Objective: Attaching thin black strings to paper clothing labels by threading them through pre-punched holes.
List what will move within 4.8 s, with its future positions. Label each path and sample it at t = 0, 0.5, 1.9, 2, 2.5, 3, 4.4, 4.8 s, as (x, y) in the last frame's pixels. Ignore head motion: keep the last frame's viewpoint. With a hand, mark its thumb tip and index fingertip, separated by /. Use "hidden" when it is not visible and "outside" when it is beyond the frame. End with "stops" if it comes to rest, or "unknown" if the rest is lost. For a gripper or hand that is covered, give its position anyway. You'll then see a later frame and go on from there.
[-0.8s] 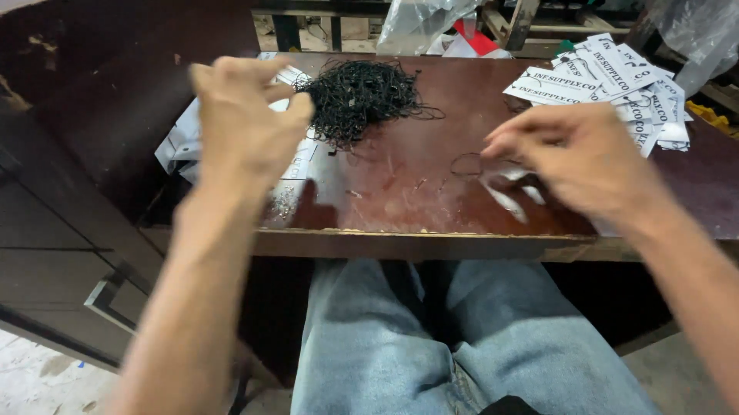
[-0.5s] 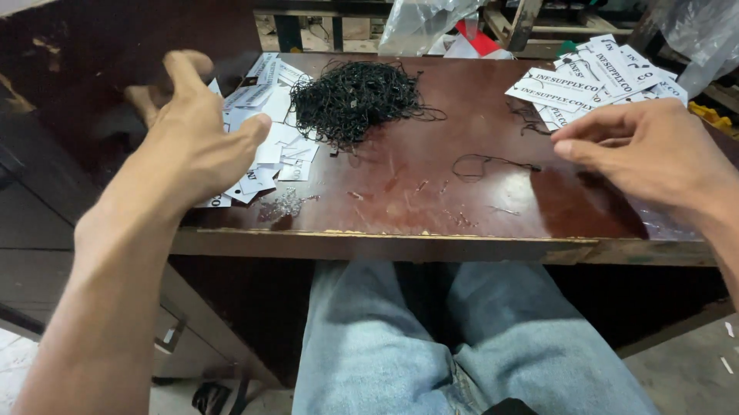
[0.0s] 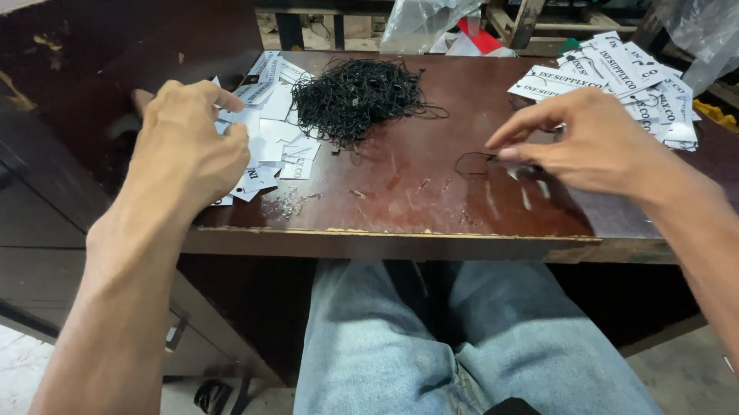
thin black string loop: (487, 160) (496, 126) (498, 120) (493, 122) (477, 118) (467, 118) (459, 118) (459, 120)
white printed paper label: hidden hidden (414, 80) (424, 73) (415, 52) (439, 48) (447, 69) (446, 71)
left hand: (230, 129)/(241, 112) (274, 151)/(227, 117) (390, 92)/(391, 99) (402, 88)/(403, 97) (402, 68)/(404, 69) (443, 101)/(432, 77) (448, 95)/(448, 92) (448, 102)/(448, 100)
right hand: (500, 161)/(490, 150) (501, 119)/(499, 132) (501, 83)/(502, 77) (504, 74)/(503, 68) (469, 90)/(469, 74) (459, 107)/(460, 97) (454, 114)/(451, 109) (452, 117)/(449, 112)

